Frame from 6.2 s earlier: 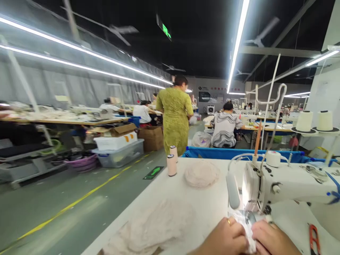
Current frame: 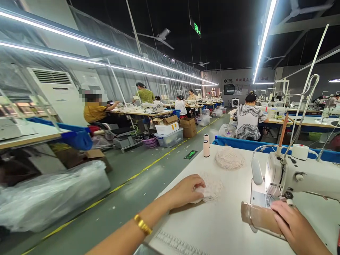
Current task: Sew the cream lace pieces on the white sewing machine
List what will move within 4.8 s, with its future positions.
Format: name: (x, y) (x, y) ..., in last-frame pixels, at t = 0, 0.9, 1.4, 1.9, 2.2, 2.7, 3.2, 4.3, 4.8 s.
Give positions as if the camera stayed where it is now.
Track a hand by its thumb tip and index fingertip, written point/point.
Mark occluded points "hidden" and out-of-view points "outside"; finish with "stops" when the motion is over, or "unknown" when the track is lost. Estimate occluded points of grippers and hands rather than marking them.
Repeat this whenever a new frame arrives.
cream lace piece: (208, 188) (260, 222) (264, 229) (267, 234) (269, 236) (271, 236) (271, 235) (272, 235) (274, 236)
left hand: (202, 196)/(204, 191) (248, 220)/(244, 220) unknown

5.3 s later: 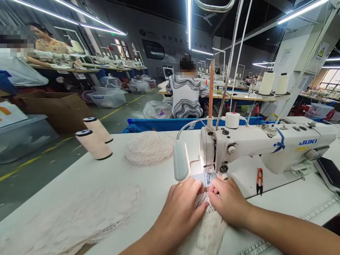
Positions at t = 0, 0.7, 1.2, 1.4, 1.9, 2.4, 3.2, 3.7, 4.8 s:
cream lace piece: (208, 224) (212, 214) (212, 209) (212, 209) (209, 204) (208, 186) (207, 184) (207, 182) (203, 196)
left hand: (202, 198)/(199, 201) (203, 199)/(208, 199) (204, 197)/(206, 198) (204, 196)/(206, 197) (200, 230)/(207, 205) unknown
right hand: (212, 192)/(214, 197) (217, 192)/(211, 198) (217, 187)/(211, 188) (218, 187)/(211, 187) (213, 213)/(212, 198) (216, 182)/(214, 187) (215, 182)/(214, 190) (217, 180)/(214, 187) (211, 189)/(208, 195)

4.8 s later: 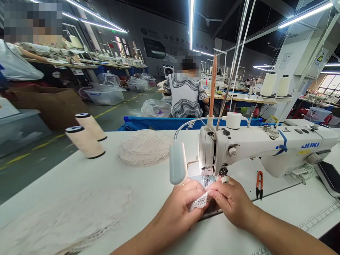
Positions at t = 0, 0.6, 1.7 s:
cream lace piece: (201, 200) (204, 195) (205, 188)
left hand: (204, 200)/(204, 212) (196, 208)/(209, 216) (202, 203)/(206, 214)
right hand: (210, 193)/(206, 199) (216, 207)/(215, 211) (217, 203)/(212, 209)

